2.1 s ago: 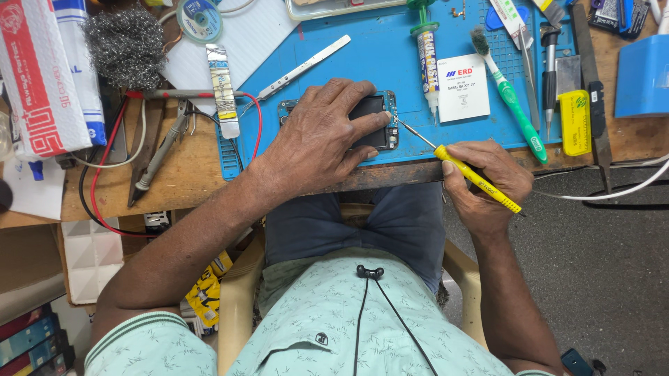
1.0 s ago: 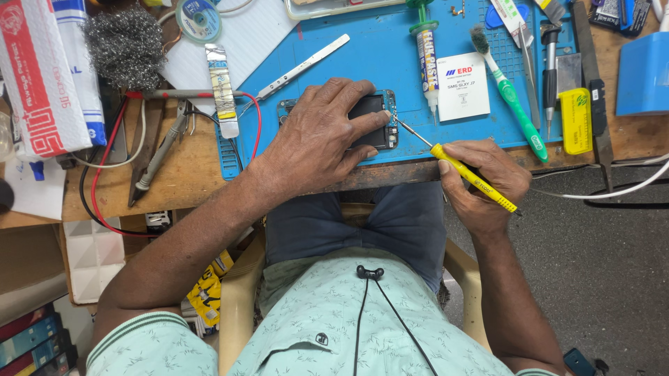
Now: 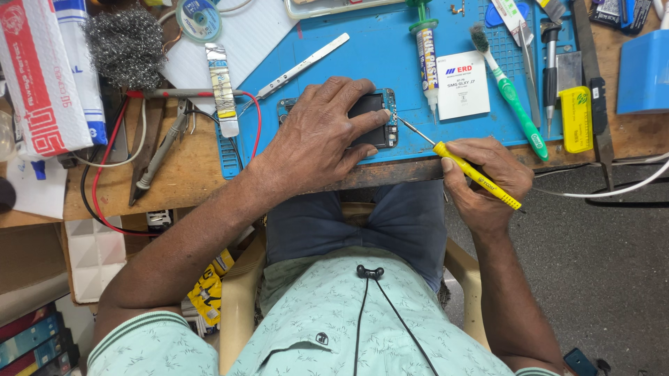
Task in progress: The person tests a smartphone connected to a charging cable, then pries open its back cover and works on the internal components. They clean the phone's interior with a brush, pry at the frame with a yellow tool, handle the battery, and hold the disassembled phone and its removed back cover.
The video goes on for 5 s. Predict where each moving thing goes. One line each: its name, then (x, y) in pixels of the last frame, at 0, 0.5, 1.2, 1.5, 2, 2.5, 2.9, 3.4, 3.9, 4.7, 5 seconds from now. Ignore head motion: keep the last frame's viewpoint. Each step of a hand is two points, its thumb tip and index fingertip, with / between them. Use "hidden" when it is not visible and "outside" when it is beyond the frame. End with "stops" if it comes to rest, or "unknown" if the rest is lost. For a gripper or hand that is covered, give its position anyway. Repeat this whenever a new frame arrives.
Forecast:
disassembled black smartphone: (345, 120) (343, 121) (343, 123) (345, 126) (369, 117) (377, 137) (365, 142) (356, 146) (354, 134) (319, 198) (346, 235)
yellow soldering iron: (462, 165) (470, 165) (496, 168) (508, 173) (527, 200) (465, 198) (499, 225) (466, 195) (534, 215) outside outside
left hand: (372, 155)/(383, 114) (370, 156)/(384, 113) (374, 156)/(384, 101) (375, 160)/(388, 108) (383, 154)/(393, 81) (392, 171)/(397, 104) (378, 177)/(373, 109) (370, 182)/(366, 102) (362, 171)/(355, 83) (335, 219)/(303, 114) (356, 286)/(312, 172)
right hand: (445, 158)/(450, 144) (453, 156)/(460, 144) (481, 161)/(487, 149) (495, 165)/(502, 151) (482, 191)/(509, 157) (417, 185)/(446, 148) (448, 207)/(469, 174) (389, 185)/(448, 133) (500, 217)/(519, 151) outside outside

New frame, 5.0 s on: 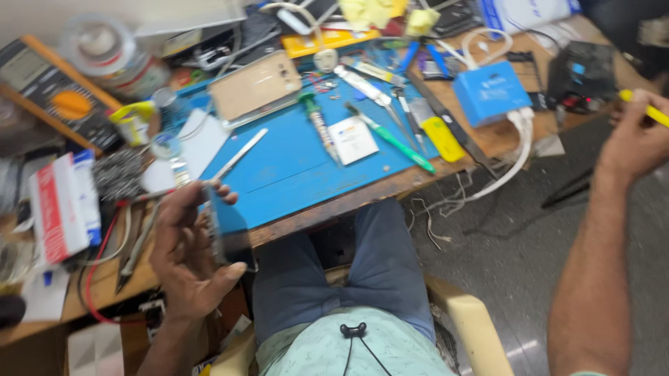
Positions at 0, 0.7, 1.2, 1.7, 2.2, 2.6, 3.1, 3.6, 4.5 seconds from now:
disassembled black smartphone: (225, 228) (199, 179) (207, 183) (206, 185) (203, 183) (210, 177) (221, 177) (229, 182) (230, 181)
yellow soldering iron: (640, 107) (615, 109) (615, 109) (615, 109) (615, 109) (615, 109) hidden hidden hidden
flat metal file: (450, 123) (450, 123) (420, 103) (457, 120) (453, 122) (455, 116) (391, 100) (325, 184) (333, 177)
left hand: (238, 261)/(195, 192) (238, 184)/(157, 155) (227, 173)/(182, 174) (215, 182)/(206, 173) (207, 176)/(203, 167) (211, 170)/(205, 164) (227, 172)/(218, 165) (241, 177)/(226, 178) (241, 176)/(229, 177)
right hand: (646, 79)/(639, 76) (460, 151)/(460, 140) (400, 111)/(397, 99) (438, 114)/(432, 94) (401, 103)/(411, 90) (387, 81)/(401, 81) (320, 91)/(327, 112) (266, 203)/(250, 169) (277, 191)/(260, 159)

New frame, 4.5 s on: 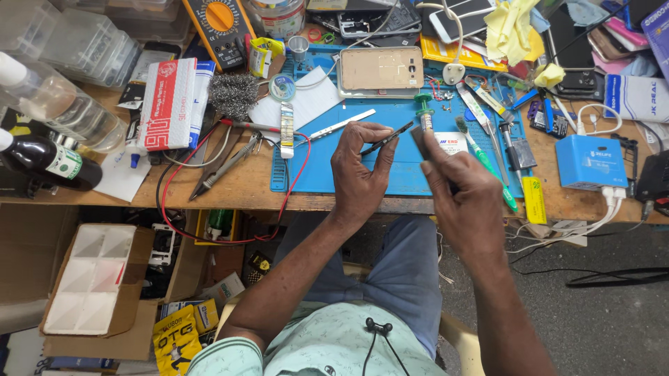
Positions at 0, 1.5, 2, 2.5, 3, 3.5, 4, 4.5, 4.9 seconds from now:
flat metal file: (444, 178) (423, 176) (430, 179) (463, 185) (449, 172) (457, 181) (455, 178) (449, 183) (456, 181)
right hand: (423, 166)/(426, 133) (400, 170)/(402, 135) (404, 168)/(407, 133) (452, 154)/(466, 125) (414, 150)/(414, 121) (408, 154)/(406, 125) (409, 152)/(407, 122) (405, 158)/(405, 127) (416, 152)/(417, 120)

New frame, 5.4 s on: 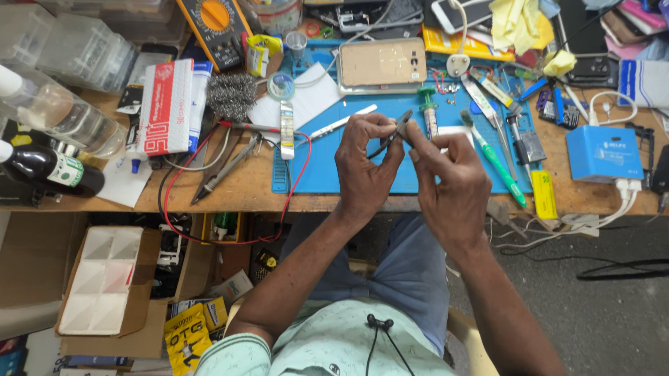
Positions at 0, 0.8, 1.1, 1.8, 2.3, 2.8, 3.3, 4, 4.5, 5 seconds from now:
disassembled black smartphone: (389, 137) (382, 144) (381, 147) (373, 146) (372, 145) (372, 142) (372, 143) (373, 145) (372, 143) (388, 144)
flat metal file: (460, 180) (472, 177) (483, 177) (481, 155) (476, 154) (483, 151) (480, 148) (478, 149) (476, 148) (506, 189)
left hand: (402, 137)/(388, 134) (392, 139)/(384, 132) (394, 148)/(390, 140) (392, 148)/(387, 138) (391, 145)/(385, 136) (393, 142)/(386, 133) (392, 143)/(387, 132) (391, 143)/(386, 133) (395, 144)/(387, 134) (399, 142)/(390, 138)
right hand: (410, 156)/(407, 126) (437, 150)/(442, 127) (418, 166)/(417, 138) (411, 160)/(405, 143) (410, 159)/(403, 141) (417, 156)/(410, 138) (409, 154)/(399, 137) (410, 153)/(401, 136) (407, 155)/(399, 138) (453, 167)/(457, 145)

